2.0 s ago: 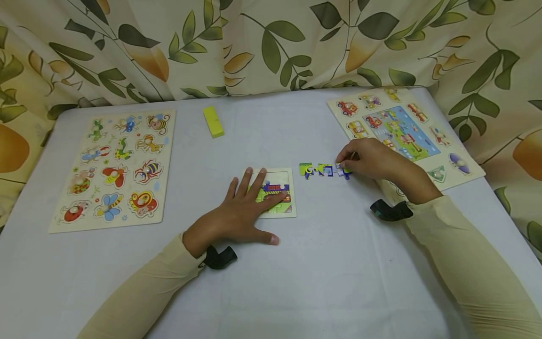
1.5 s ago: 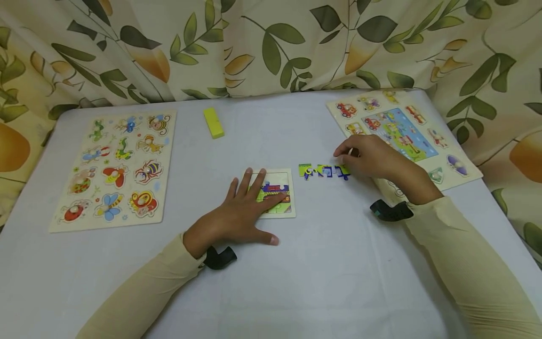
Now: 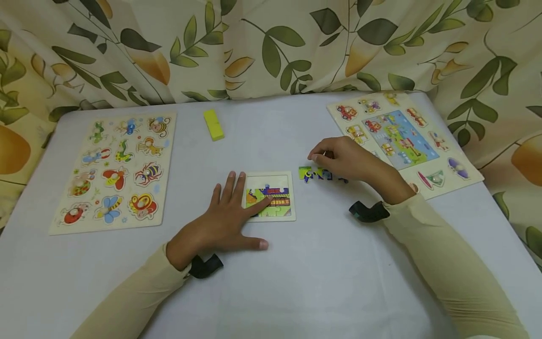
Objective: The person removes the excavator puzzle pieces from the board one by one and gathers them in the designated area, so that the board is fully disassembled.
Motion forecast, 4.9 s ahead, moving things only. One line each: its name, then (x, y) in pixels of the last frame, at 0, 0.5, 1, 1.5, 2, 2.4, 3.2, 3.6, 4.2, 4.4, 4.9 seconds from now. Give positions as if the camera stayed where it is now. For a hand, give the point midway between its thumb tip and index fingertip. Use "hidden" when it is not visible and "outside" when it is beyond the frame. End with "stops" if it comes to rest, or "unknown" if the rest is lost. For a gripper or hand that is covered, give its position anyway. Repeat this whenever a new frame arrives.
green and orange jigsaw piece: (253, 196) (253, 196) (253, 196) (253, 196) (253, 196) (253, 194) (254, 192) (258, 184) (279, 179) (283, 180) (300, 186)
right hand: (321, 157) (300, 161) (279, 175) (267, 181) (262, 185) (260, 187) (261, 184) (266, 177) (286, 172) (290, 173) (308, 180)

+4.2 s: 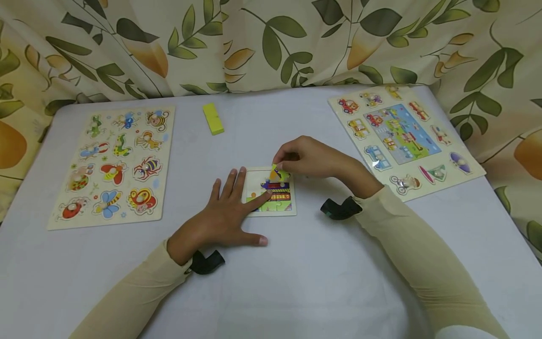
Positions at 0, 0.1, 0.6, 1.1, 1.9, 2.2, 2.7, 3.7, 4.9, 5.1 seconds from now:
green and orange jigsaw piece: (279, 174) (284, 175) (301, 182) (309, 187) stops
right hand: (287, 167) (291, 168) (309, 176) (315, 183) (317, 182) (315, 178) (311, 170) (283, 171) (274, 176) (275, 180)

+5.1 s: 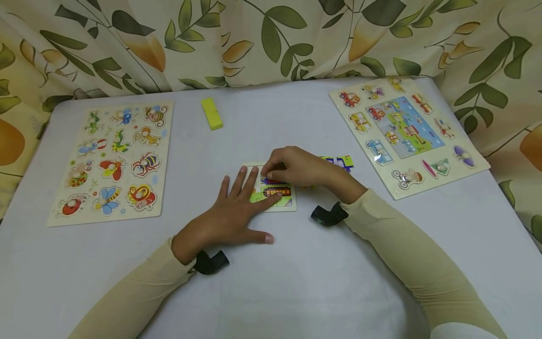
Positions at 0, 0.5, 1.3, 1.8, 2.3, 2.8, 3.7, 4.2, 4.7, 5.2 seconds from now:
purple and red jigsaw piece: (269, 184) (269, 183) (269, 182) (269, 182) (269, 182) (279, 177) (313, 184) (326, 184) stops
right hand: (275, 176) (277, 176) (278, 176) (278, 176) (278, 173) (289, 166) (323, 175) (336, 176) (339, 174) (338, 170)

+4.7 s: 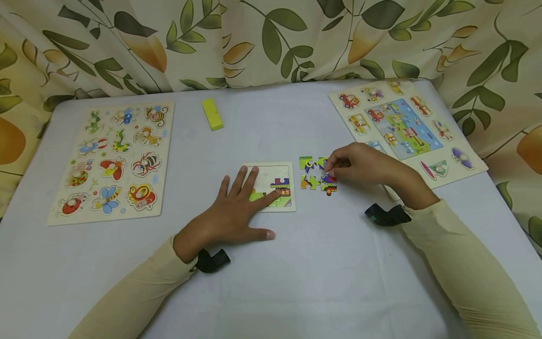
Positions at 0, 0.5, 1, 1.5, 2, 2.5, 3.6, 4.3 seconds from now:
right hand: (338, 175) (337, 171) (328, 166) (316, 169) (307, 171) (293, 173) (287, 180) (287, 180)

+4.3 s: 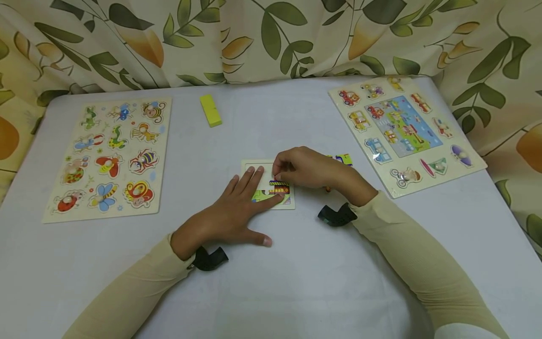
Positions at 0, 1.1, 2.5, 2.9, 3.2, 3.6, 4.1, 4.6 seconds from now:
jigsaw piece with striped band: (280, 183) (280, 182) (284, 181) (291, 183) (297, 184) (311, 184) (331, 183) (345, 183)
right hand: (286, 178) (286, 179) (289, 178) (298, 179) (304, 180) (318, 180) (338, 179) (352, 179)

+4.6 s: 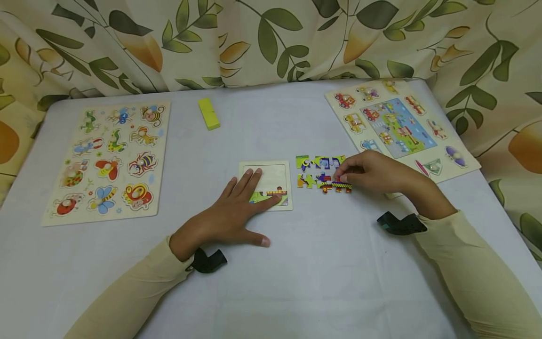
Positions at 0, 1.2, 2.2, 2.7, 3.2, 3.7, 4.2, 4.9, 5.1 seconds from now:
right hand: (349, 180) (352, 176) (342, 161) (325, 160) (305, 163) (285, 174) (269, 183) (263, 186) (262, 188)

